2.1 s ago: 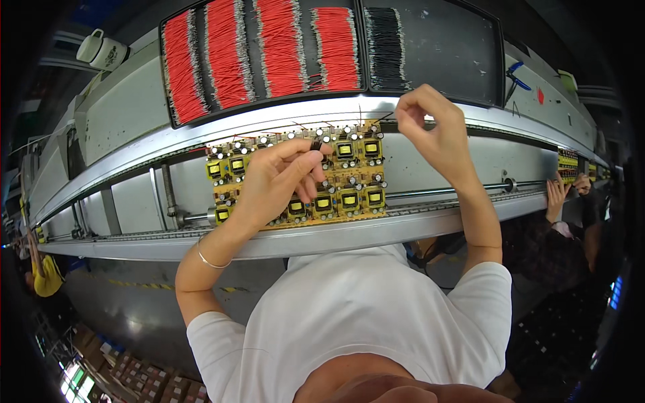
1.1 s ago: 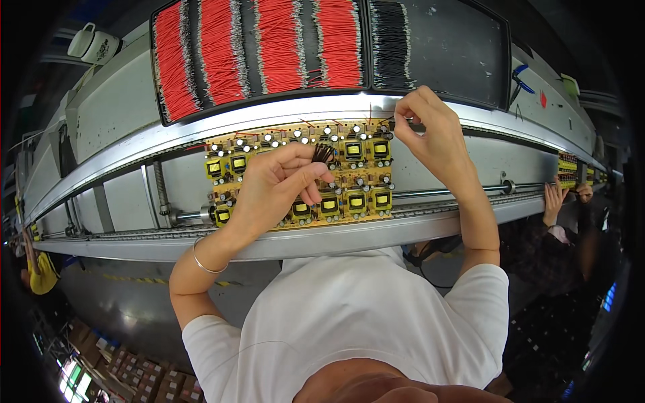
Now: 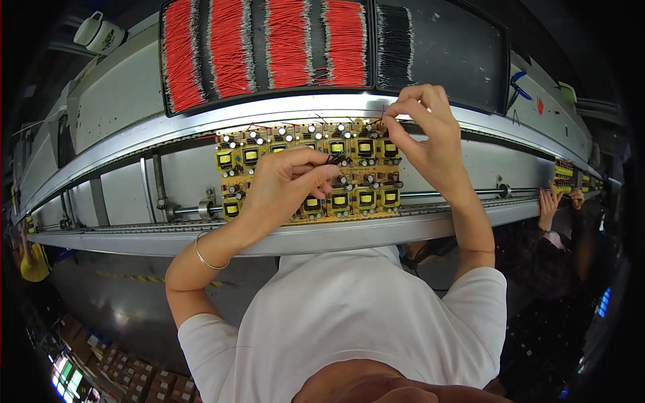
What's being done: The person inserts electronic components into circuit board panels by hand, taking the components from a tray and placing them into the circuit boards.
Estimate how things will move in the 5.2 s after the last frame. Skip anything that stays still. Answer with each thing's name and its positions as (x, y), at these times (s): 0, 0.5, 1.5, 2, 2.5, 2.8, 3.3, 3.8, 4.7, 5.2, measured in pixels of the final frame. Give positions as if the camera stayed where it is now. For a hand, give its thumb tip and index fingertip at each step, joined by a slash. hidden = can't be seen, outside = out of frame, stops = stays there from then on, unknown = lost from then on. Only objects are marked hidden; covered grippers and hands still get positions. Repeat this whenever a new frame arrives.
bunch of black wires: (335, 159) (329, 159) (305, 137) (303, 142) (305, 144) (301, 141) (285, 128) (258, 112) (265, 123) (278, 138)
black wire: hidden hidden hidden hidden hidden (316, 140) (330, 121) hidden hidden hidden
left hand: (333, 171)/(337, 169) (333, 175)/(334, 174) (310, 154)/(309, 150) (303, 159)/(305, 156) (304, 161)/(305, 158) (297, 155)/(301, 151) (286, 146)/(289, 141) (266, 123)/(280, 126) (270, 132)/(279, 137) (285, 150)/(292, 156)
right hand: (392, 122)/(390, 116) (388, 118)/(386, 113) (380, 121)/(380, 115) (381, 117)/(384, 114) (355, 125)/(358, 114) (332, 140)/(331, 132) (349, 118)/(349, 113) (342, 117)/(336, 107) (300, 123)/(292, 111) (297, 128)/(293, 121)

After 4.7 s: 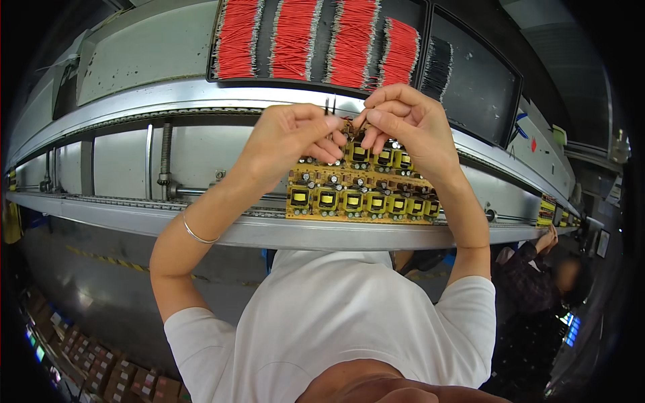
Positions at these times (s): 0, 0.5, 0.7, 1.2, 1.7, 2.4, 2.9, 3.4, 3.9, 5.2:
bunch of black wires: (331, 109) (336, 127) (335, 123) (326, 115) (322, 112) (323, 120) (314, 110) (305, 107) (300, 101) (290, 100)
left hand: (337, 118)/(339, 127) (342, 140)/(344, 148) (342, 140)/(343, 149) (331, 130)/(334, 132) (326, 128)/(328, 122) (323, 133)/(325, 133) (318, 125)/(319, 121) (309, 118)/(312, 115) (304, 115)/(306, 113) (296, 115)/(304, 116)
right hand: (369, 118)/(363, 104) (362, 122)/(357, 114) (366, 120)/(364, 116) (383, 115)/(388, 114) (381, 118)/(386, 116) (354, 115)/(361, 113) (373, 107)/(374, 105) (363, 114)/(365, 112) (365, 114)/(368, 112) (344, 113)/(345, 111)

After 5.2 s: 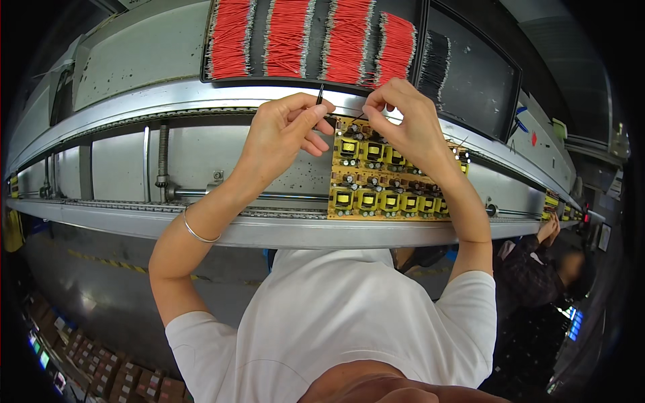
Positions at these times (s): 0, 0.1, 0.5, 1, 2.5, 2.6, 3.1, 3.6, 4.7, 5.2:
yellow circuit board panel: (402, 173) (402, 173) (402, 173) (402, 173) (402, 173) (402, 173) (420, 180) (415, 180) (438, 186) (438, 186)
bunch of black wires: (319, 97) (319, 96) (316, 96) (317, 97) (341, 128) (373, 111) hidden hidden hidden hidden
left hand: (326, 113)/(333, 114) (325, 111)/(332, 112) (325, 109)/(331, 112) (324, 111)/(331, 117) (342, 145)/(347, 155) (342, 148)/(346, 156) (348, 166)/(343, 173) (339, 165)/(335, 171) (398, 112)/(394, 102) (457, 106)/(461, 102)
right hand: (372, 112)/(373, 110) (371, 112)/(372, 111) (370, 113)/(373, 112) (370, 110)/(374, 109) (349, 133)/(349, 129) (379, 111)/(381, 108) (439, 104)/(438, 98) (488, 192)/(489, 191) (481, 121)/(481, 118) (495, 166)/(494, 151)

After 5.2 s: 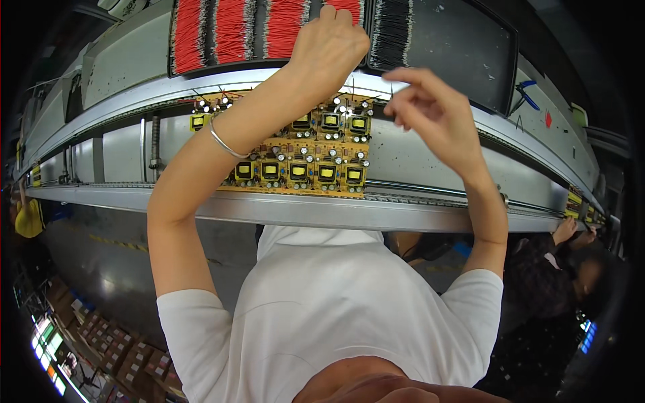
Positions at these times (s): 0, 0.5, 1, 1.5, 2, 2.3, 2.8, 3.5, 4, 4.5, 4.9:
black wire: (392, 92) (363, 145) (363, 147) (363, 146) (361, 149) hidden hidden hidden hidden hidden hidden
bunch of red wires: hidden hidden (341, 116) (339, 121) (341, 128) (350, 146) (332, 125) (335, 129) (342, 140) (316, 120) (315, 115)
left hand: (334, 46)/(337, 39) (347, 63)/(349, 60) (336, 129)/(337, 123) (335, 132)/(340, 128) (337, 138)/(340, 136) (341, 153)/(343, 152) (330, 132)/(333, 134) (329, 139)/(334, 136) (331, 152)/(335, 147) (313, 132)/(322, 120) (309, 129)/(319, 109)
right hand: (395, 108)/(386, 85) (376, 145)/(375, 142) (377, 144)/(377, 141) (377, 145)/(374, 140) (374, 151)/(371, 145) (362, 148)/(362, 139) (373, 148)/(372, 142) (370, 148)/(369, 144) (362, 149)/(358, 142) (358, 147)/(355, 139) (352, 149)/(347, 144)

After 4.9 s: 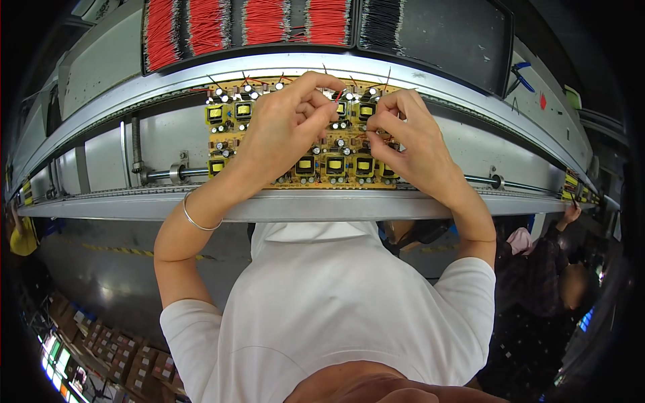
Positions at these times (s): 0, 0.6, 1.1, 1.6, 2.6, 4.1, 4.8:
left hand: (330, 114)/(342, 92) (329, 118)/(338, 102) (326, 119)/(332, 113) (326, 129)/(332, 122) (330, 139)/(336, 124) (312, 119)/(319, 102) (318, 118)/(325, 106)
right hand: (376, 137)/(373, 132) (377, 138)/(378, 135) (380, 129)/(386, 119) (367, 34)/(365, 25) (374, 119)/(374, 112) (378, 46)/(376, 39) (410, 143)/(414, 138)

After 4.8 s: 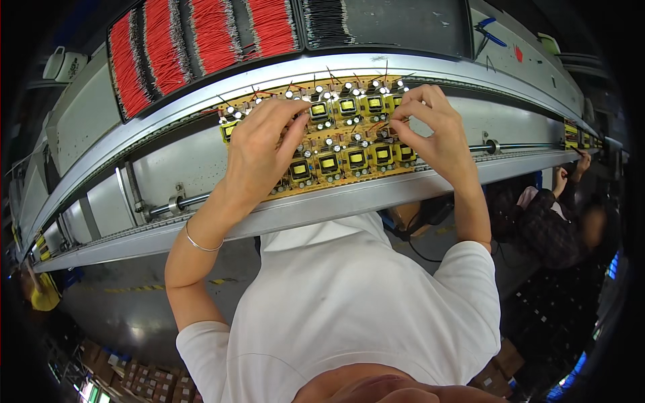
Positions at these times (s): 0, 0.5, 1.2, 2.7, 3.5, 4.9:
left hand: (303, 123)/(306, 109) (283, 80)/(288, 69) (280, 33)/(283, 29) (320, 117)/(326, 110) (320, 122)/(322, 120) (334, 137)/(335, 135)
right hand: (397, 126)/(399, 121) (394, 108)/(399, 100) (328, 29)/(323, 21) (360, 124)/(365, 120) (373, 117)/(374, 113) (376, 129)/(374, 117)

